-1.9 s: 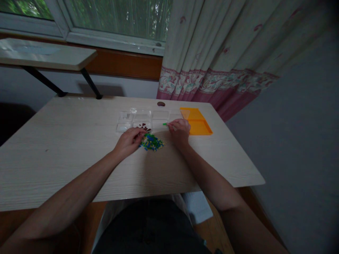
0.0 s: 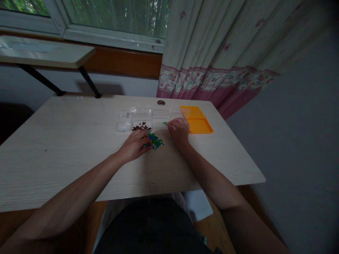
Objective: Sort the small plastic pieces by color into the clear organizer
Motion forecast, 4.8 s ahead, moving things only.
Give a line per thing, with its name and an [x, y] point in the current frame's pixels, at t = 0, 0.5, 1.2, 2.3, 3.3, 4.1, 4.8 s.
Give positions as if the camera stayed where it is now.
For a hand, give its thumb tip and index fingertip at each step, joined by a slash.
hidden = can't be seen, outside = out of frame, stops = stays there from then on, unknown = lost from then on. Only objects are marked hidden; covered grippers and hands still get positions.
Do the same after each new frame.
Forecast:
small green plastic piece: hidden [142, 139] [149, 132] [149, 131] [166, 123] hidden hidden
left hand: [151, 147]/[151, 145] [149, 139]/[148, 138] [147, 133]/[146, 134] [147, 132]/[147, 134] [145, 137]/[146, 137] [149, 148]/[151, 145] [151, 147]/[150, 144]
right hand: [167, 123]/[168, 125] [167, 123]/[168, 125] [151, 137]/[148, 133] [154, 134]/[150, 132] [168, 123]/[166, 123] stops

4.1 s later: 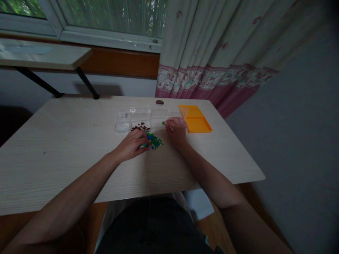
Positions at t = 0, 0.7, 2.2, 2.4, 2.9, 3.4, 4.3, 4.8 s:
small green plastic piece: hidden hidden [147, 136] [147, 135] [166, 123] [167, 125] hidden hidden
left hand: [149, 148]/[150, 145] [150, 147]/[149, 144] [147, 134]/[144, 139] [147, 134]/[146, 139] [138, 128]/[142, 128] [140, 130]/[142, 132] [141, 139]/[143, 136] [145, 145]/[142, 140]
right hand: [166, 123]/[165, 124] [165, 123]/[164, 124] [149, 140]/[148, 138] [150, 138]/[148, 137] [167, 123]/[167, 123] [169, 122]/[167, 121] stops

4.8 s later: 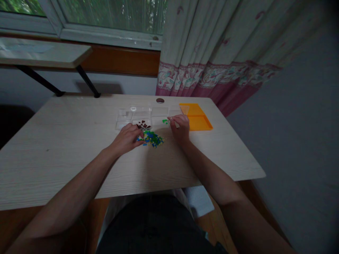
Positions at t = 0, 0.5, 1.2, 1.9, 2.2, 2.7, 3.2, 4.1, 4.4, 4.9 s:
small green plastic piece: hidden hidden hidden hidden [148, 131] [150, 134] [150, 135] [150, 134] [161, 123] [167, 120]
left hand: [146, 143]/[142, 138] [144, 137]/[142, 138] [145, 142]/[144, 139] [145, 133]/[144, 135] [148, 131]/[146, 134] [150, 133]/[149, 137] [149, 135]/[150, 140] [149, 135]/[150, 139] [146, 131]/[148, 134] [144, 130]/[146, 133]
right hand: [171, 118]/[168, 119] [171, 119]/[168, 120] [170, 118]/[168, 120] [163, 126]/[161, 126] [151, 138]/[148, 133] [152, 138]/[150, 136] [153, 138]/[152, 136] [153, 137]/[149, 134] [163, 125]/[160, 124] [169, 120]/[167, 120]

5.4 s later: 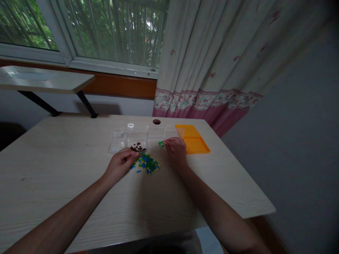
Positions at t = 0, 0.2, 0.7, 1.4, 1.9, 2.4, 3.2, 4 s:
left hand: [138, 155]/[140, 157] [139, 158]/[142, 158] [143, 169]/[138, 164] [134, 165]/[132, 163] [133, 165]/[133, 163] [132, 164]/[134, 163] [137, 163]/[136, 163] [140, 158]/[138, 162]
right hand: [165, 142]/[164, 142] [165, 142]/[163, 143] [165, 142]/[163, 143] [165, 143]/[163, 144] [165, 143]/[163, 144] [165, 143]/[163, 144] [164, 143]/[162, 145] [155, 153]/[152, 152]

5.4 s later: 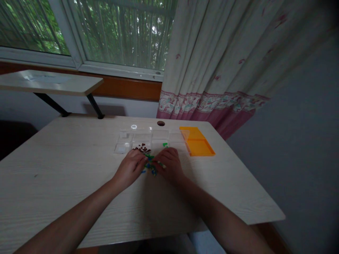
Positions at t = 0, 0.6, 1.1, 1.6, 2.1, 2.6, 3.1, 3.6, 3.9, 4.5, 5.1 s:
small green plastic piece: [149, 159] [168, 146] hidden hidden hidden hidden hidden hidden hidden hidden hidden
left hand: [146, 158]/[145, 164] [143, 156]/[145, 158] [143, 157]/[144, 159] [148, 167]/[148, 164] [142, 162]/[141, 158] [143, 160]/[142, 160] [142, 160]/[142, 161] [141, 165]/[144, 161] [142, 164]/[144, 161] [143, 162]/[143, 160] [148, 163]/[148, 163]
right hand: [153, 161]/[153, 160] [169, 145]/[170, 146] [169, 144]/[169, 145] [168, 145]/[167, 146] [167, 145]/[167, 146] [167, 146]/[166, 147] [166, 146]/[166, 147] [166, 146]/[166, 147] [166, 146]/[166, 148] [165, 148]/[164, 149] [152, 165]/[151, 162]

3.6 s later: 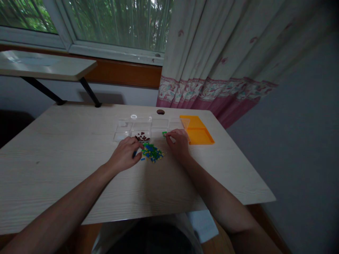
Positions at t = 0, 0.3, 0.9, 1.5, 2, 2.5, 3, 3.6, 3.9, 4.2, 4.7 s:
small green plastic piece: hidden hidden hidden [149, 150] [155, 145] [169, 133] hidden hidden hidden hidden hidden
left hand: [141, 153]/[143, 149] [141, 152]/[143, 149] [142, 149]/[142, 148] [147, 150]/[148, 150] [142, 144]/[144, 144] [139, 141]/[142, 141] [137, 140]/[140, 140] [138, 147]/[138, 146] stops
right hand: [166, 135]/[165, 136] [166, 135]/[165, 136] [164, 136]/[164, 137] [152, 152]/[150, 150] [157, 145]/[156, 144] [170, 134]/[171, 133] [171, 133]/[170, 133] stops

